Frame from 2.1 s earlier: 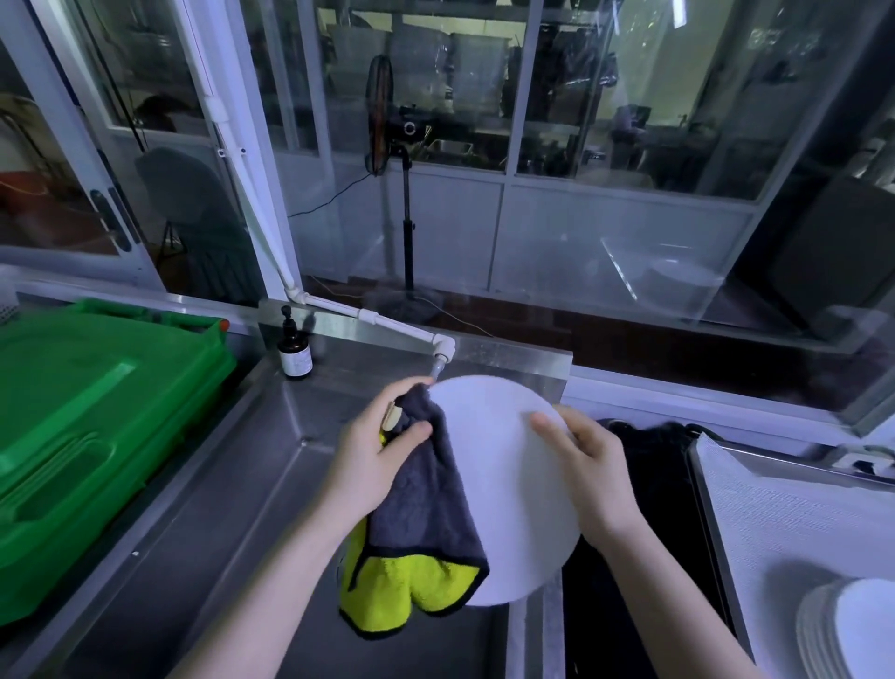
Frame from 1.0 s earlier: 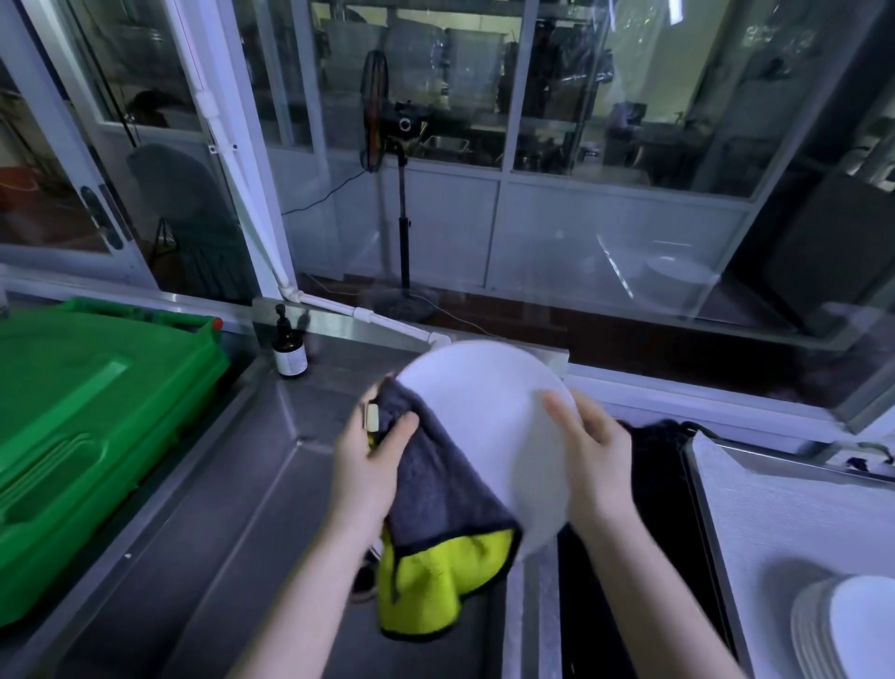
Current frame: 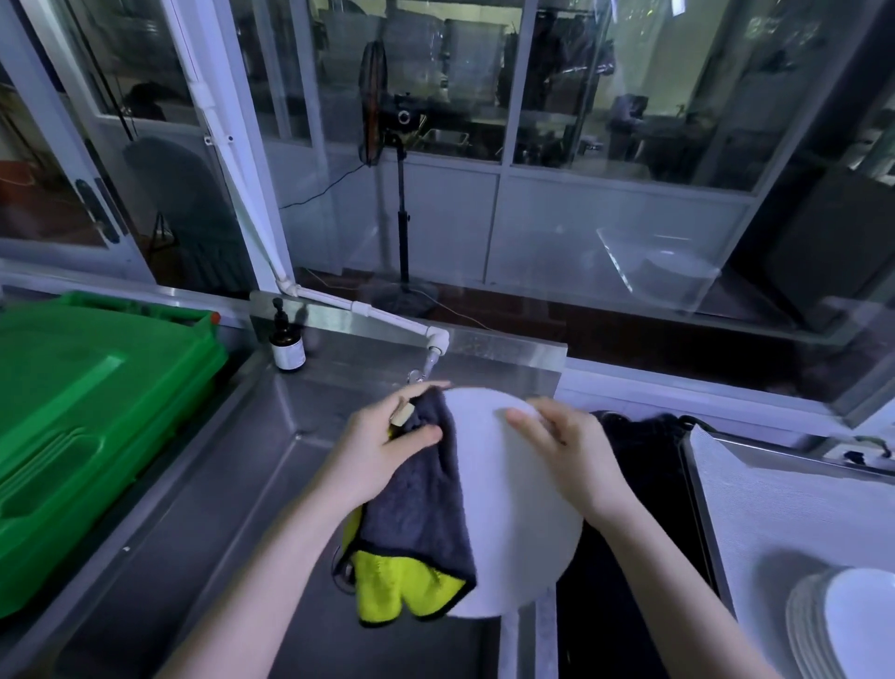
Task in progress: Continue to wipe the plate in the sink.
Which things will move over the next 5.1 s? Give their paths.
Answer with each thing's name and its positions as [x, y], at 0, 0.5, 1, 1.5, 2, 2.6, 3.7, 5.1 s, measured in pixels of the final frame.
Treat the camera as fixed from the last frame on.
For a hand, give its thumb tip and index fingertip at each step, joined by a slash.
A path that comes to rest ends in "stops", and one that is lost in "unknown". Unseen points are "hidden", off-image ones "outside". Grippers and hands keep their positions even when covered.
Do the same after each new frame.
yellow and gray cloth: [413, 515] [410, 535] [429, 496] [416, 509] [396, 522] [399, 514] [400, 510] [381, 492]
white plate: [478, 503] [477, 525] [457, 431] [464, 463] [475, 523] [457, 486] [464, 479] [432, 428]
left hand: [436, 430]/[447, 381] [431, 454]/[439, 406] [393, 411]/[371, 375] [405, 418]/[395, 378] [451, 448]/[473, 396] [399, 424]/[398, 384] [409, 413]/[409, 369] [360, 400]/[361, 394]
right hand: [508, 408]/[522, 440] [495, 426]/[514, 453] [526, 398]/[523, 414] [527, 390]/[530, 431] [479, 430]/[487, 449] [494, 421]/[494, 411] [502, 395]/[496, 408] [480, 476]/[446, 455]

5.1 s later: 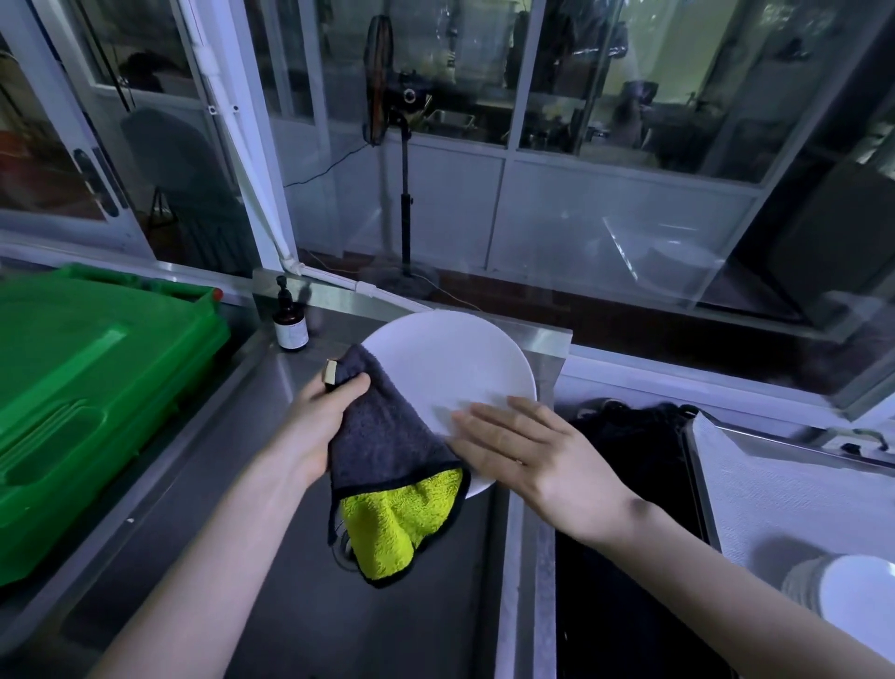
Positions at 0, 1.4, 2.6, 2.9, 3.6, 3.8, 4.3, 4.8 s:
yellow and gray cloth: [389, 469] [401, 408] [407, 398] [400, 431] [418, 428] [426, 434] [417, 420] [422, 426]
white plate: [442, 406] [453, 415] [459, 418] [489, 363] [480, 376] [491, 367] [490, 374] [498, 381]
left hand: [369, 377]/[370, 371] [434, 419]/[473, 358] [409, 402]/[474, 340] [404, 452]/[437, 373] [459, 452]/[520, 392] [412, 451]/[466, 373] [429, 409]/[474, 345] [428, 419]/[465, 353]
right hand: [490, 454]/[456, 432] [478, 419]/[467, 414] [499, 419]/[485, 409] [532, 370]/[515, 365] [516, 374]/[499, 374] [530, 374]/[516, 364] [530, 382]/[512, 373] [540, 388]/[522, 377]

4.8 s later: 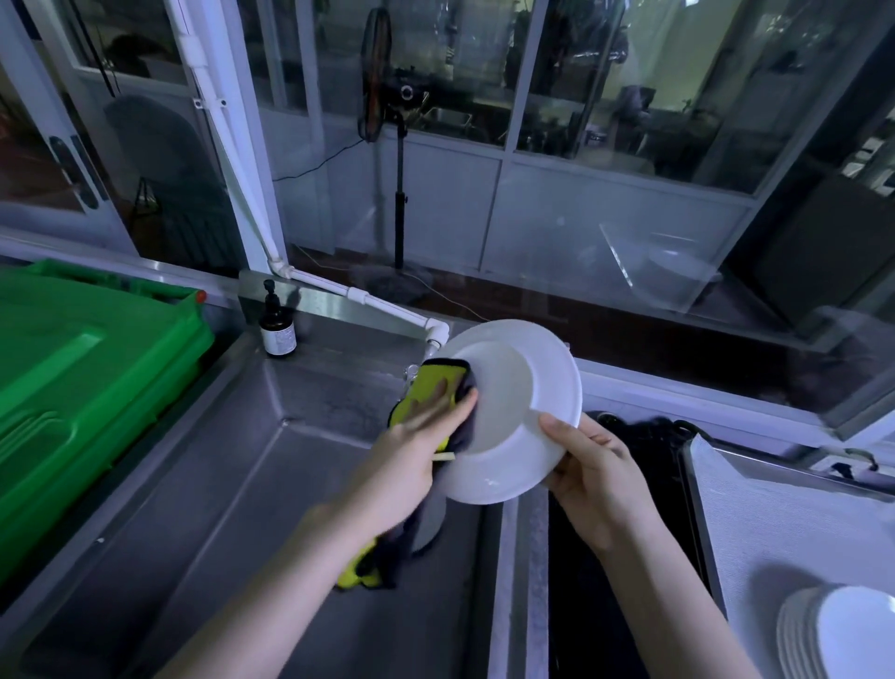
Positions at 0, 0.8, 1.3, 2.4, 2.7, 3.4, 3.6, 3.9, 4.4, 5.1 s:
yellow and gray cloth: [415, 455] [434, 458] [405, 475] [385, 469] [390, 456] [331, 501] [346, 535] [409, 543] [658, 652] outside
white plate: [498, 412] [469, 446] [504, 409] [452, 449] [425, 430] [388, 435] [414, 455] [492, 467] [775, 592] outside
left hand: [421, 447]/[463, 377] [465, 451]/[526, 392] [392, 463]/[418, 386] [394, 419]/[447, 352] [412, 472]/[469, 410] [349, 391]/[364, 406] [373, 439]/[361, 393] [427, 463]/[422, 406] [681, 552]/[686, 490] [831, 671]/[856, 613]
right hand: [543, 422]/[523, 407] [517, 458]/[495, 447] [556, 428]/[534, 411] [502, 455]/[481, 445] [472, 440]/[454, 432] [417, 485]/[402, 455] [459, 499]/[418, 486] [514, 552]/[495, 504] [854, 649]/[885, 620] outside

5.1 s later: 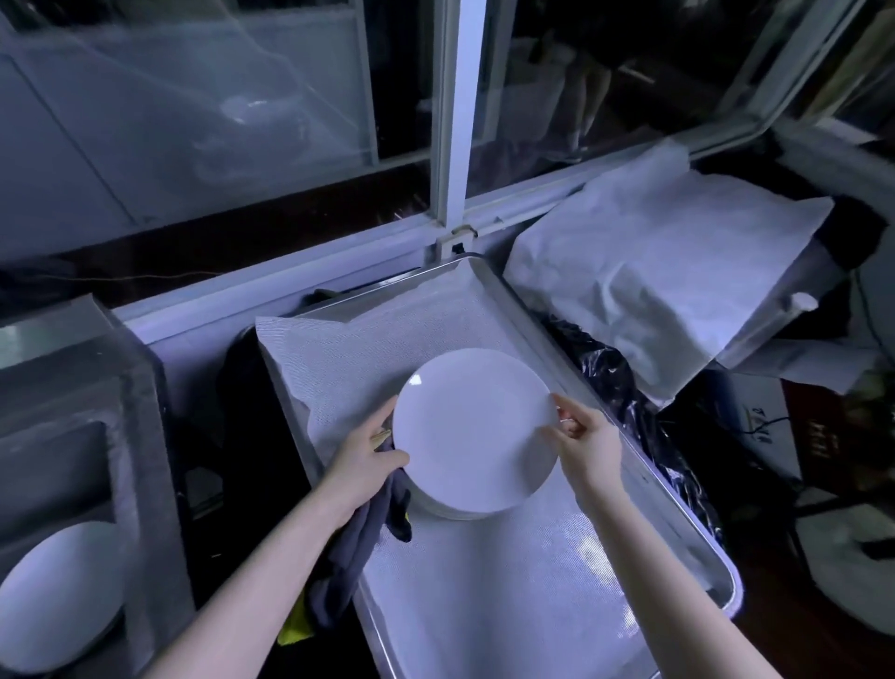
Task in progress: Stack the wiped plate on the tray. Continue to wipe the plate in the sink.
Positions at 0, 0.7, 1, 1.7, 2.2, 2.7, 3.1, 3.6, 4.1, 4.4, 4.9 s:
yellow and gray cloth: [355, 546] [348, 547] [244, 570] outside outside outside outside outside outside outside outside
white plate: [475, 430] [465, 403] stops
white plate: [59, 596] [59, 596] [59, 596] [59, 596] [59, 596] [59, 596] [68, 589] [32, 601] outside outside outside
left hand: [400, 462]/[407, 398] [390, 450]/[375, 399] [252, 472]/[237, 432] outside outside outside outside outside outside outside outside
right hand: [545, 433]/[539, 399] [524, 426]/[532, 392] [269, 534]/[276, 466] outside outside [92, 576]/[117, 539] [110, 573]/[132, 548] [90, 578]/[83, 561] outside outside outside

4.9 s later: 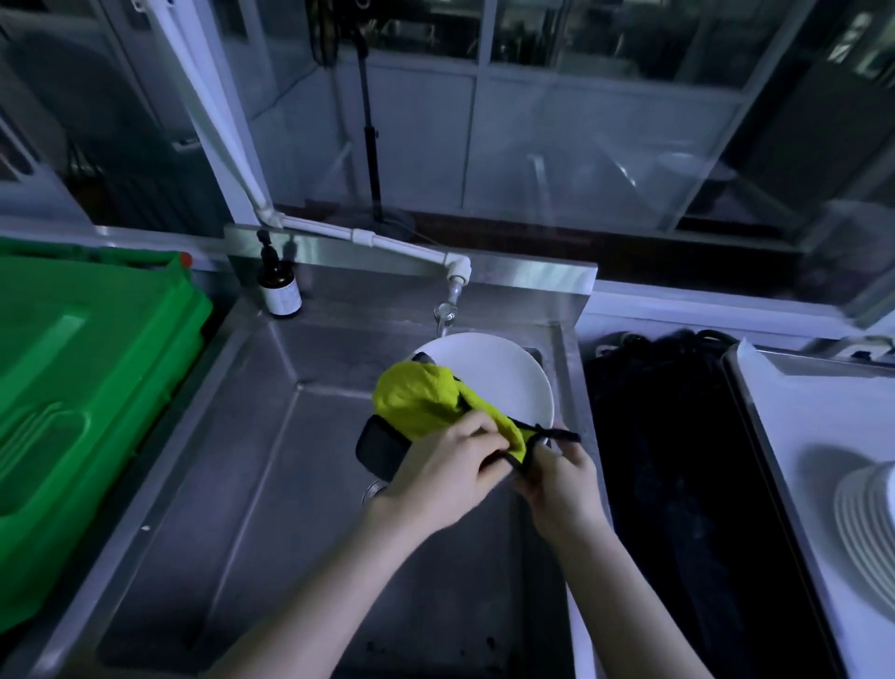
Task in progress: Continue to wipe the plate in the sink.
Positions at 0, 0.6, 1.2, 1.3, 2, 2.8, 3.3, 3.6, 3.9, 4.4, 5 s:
yellow and gray cloth: [431, 414] [425, 413] [430, 434] [429, 421] [413, 409] [394, 417] [389, 422] [412, 408] [391, 424] [389, 424] [392, 458]
white plate: [475, 409] [464, 401] [455, 388] [454, 392] [439, 408] [429, 421] [436, 399] [437, 392] [432, 420] [419, 439] [454, 439]
left hand: [514, 456]/[507, 450] [456, 461]/[484, 420] [456, 433]/[456, 398] [465, 419]/[467, 370] [470, 382]/[476, 337] [456, 376]/[455, 326] [432, 353]/[428, 305] [469, 412]/[469, 354] [433, 350]/[428, 308] [456, 366]/[452, 320] [429, 376]/[412, 329]
right hand: [523, 453]/[518, 424] [510, 437]/[512, 419] [499, 425]/[498, 381] [497, 436]/[489, 396] [484, 434]/[472, 395] [493, 438]/[478, 394] [495, 419]/[483, 373] [491, 429]/[475, 380] [491, 440]/[481, 391] [485, 446]/[467, 393] [476, 354]/[506, 386]

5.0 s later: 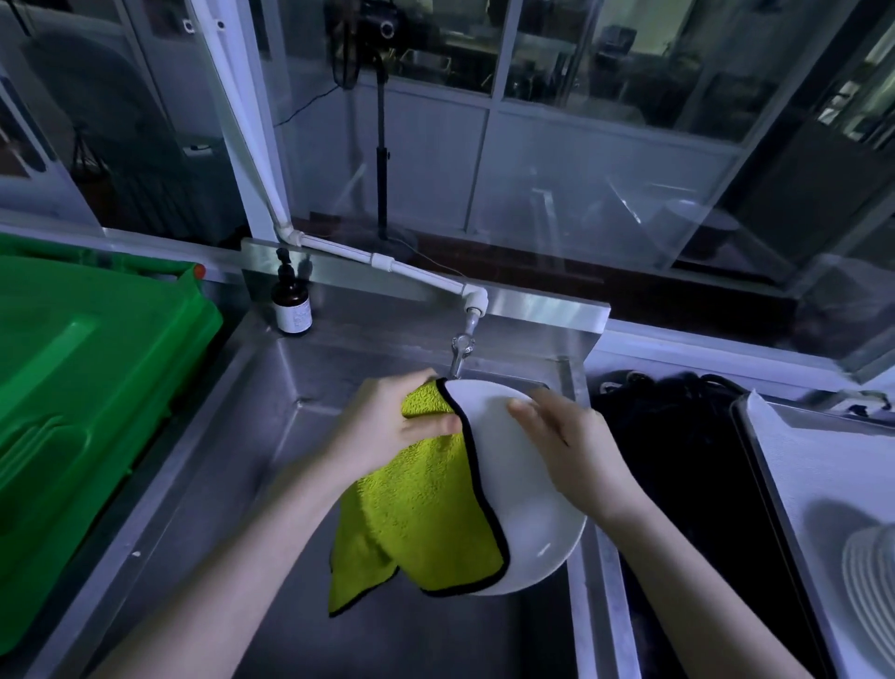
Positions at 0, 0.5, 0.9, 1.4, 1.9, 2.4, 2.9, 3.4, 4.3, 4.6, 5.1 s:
yellow and gray cloth: [417, 501] [423, 503] [420, 503] [436, 520] [422, 505] [442, 522] [419, 525] [405, 511] [417, 493] [397, 501] [417, 510]
white plate: [482, 486] [490, 496] [492, 475] [489, 439] [509, 491] [508, 486] [505, 499] [505, 519] [494, 453] [481, 460] [476, 450]
left hand: [459, 418]/[441, 366] [477, 413]/[464, 397] [445, 403]/[422, 409] [418, 393]/[411, 409] [472, 413]/[426, 428] [469, 407]/[427, 432] [473, 412]/[450, 400] [484, 428]/[486, 388] [432, 392]/[433, 390] [417, 394]/[421, 377] [402, 397]/[391, 394]
right hand: [511, 400]/[540, 435] [509, 393]/[544, 439] [546, 392]/[572, 440] [584, 410]/[560, 449] [538, 392]/[584, 433] [545, 390]/[589, 439] [532, 395]/[559, 441] [495, 412]/[534, 440] [561, 383]/[563, 433] [545, 402]/[539, 419] [555, 401]/[540, 435]

